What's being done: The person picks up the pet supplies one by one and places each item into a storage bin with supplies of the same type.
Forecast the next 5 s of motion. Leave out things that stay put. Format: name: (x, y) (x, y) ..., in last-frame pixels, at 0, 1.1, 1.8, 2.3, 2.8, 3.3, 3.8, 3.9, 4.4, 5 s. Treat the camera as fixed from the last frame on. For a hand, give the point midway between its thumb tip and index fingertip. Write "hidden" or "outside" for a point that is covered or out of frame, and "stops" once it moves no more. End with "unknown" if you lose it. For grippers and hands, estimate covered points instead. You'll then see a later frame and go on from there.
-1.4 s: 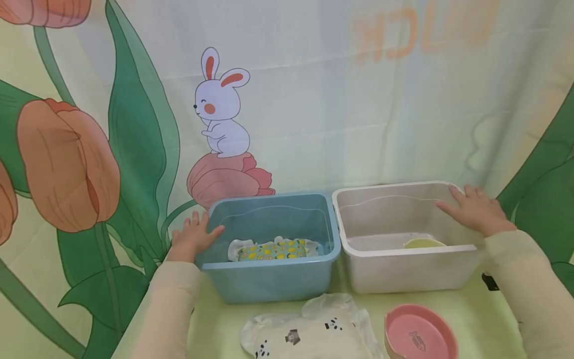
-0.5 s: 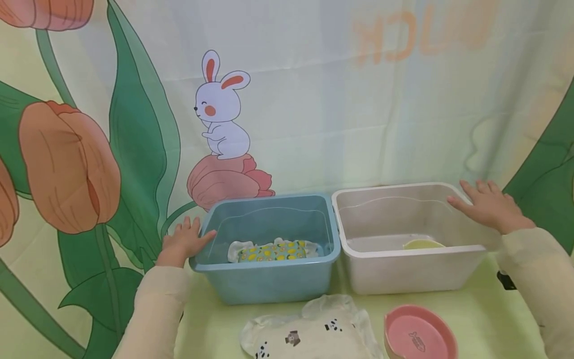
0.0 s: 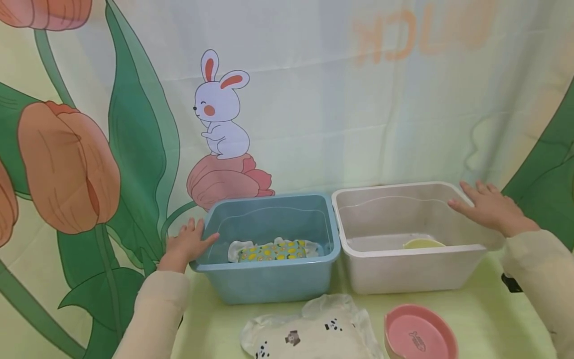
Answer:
left hand: (213, 221) (215, 223) (214, 227) (213, 233) (214, 237) stops

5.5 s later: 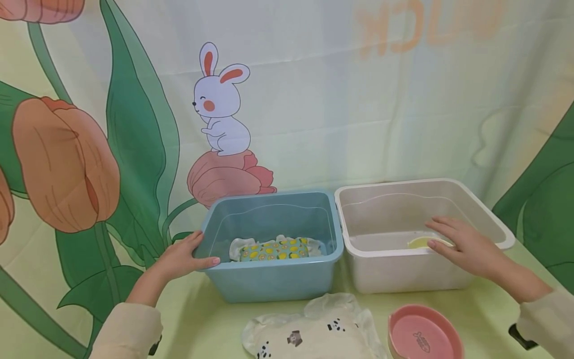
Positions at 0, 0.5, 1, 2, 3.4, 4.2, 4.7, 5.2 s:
right hand: (404, 230) (402, 233) (399, 238) (391, 246) (383, 262) (389, 273) (393, 278) (395, 281)

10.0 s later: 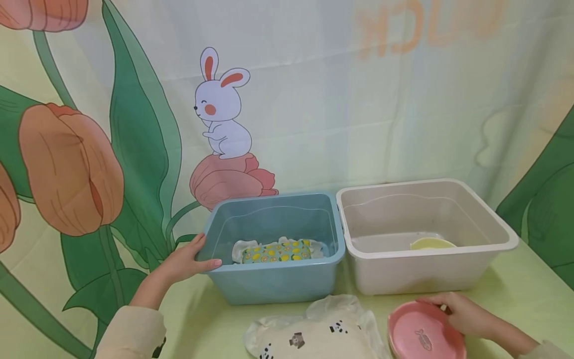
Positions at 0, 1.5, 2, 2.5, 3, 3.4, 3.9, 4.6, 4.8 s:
pink pet bowl with fish print: (426, 334) hidden (439, 318) (441, 310) (442, 296) (443, 293) (442, 279) (438, 253) (437, 249)

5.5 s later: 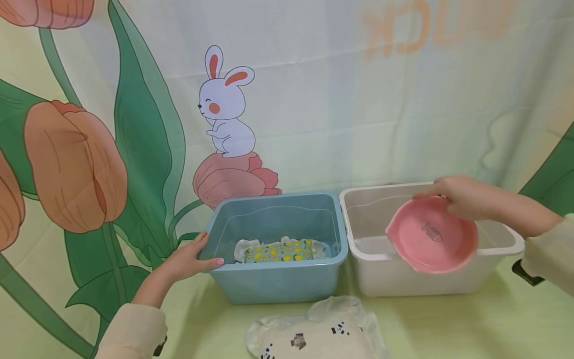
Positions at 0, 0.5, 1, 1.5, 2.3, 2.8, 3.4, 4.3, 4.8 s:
pink pet bowl with fish print: (432, 233) (426, 225) (421, 216) (413, 212) (405, 212) (403, 213) (401, 218) (401, 223) (403, 226)
right hand: (407, 201) (401, 193) (396, 187) (391, 185) (383, 187) (380, 191) (380, 194) (379, 199) (381, 202)

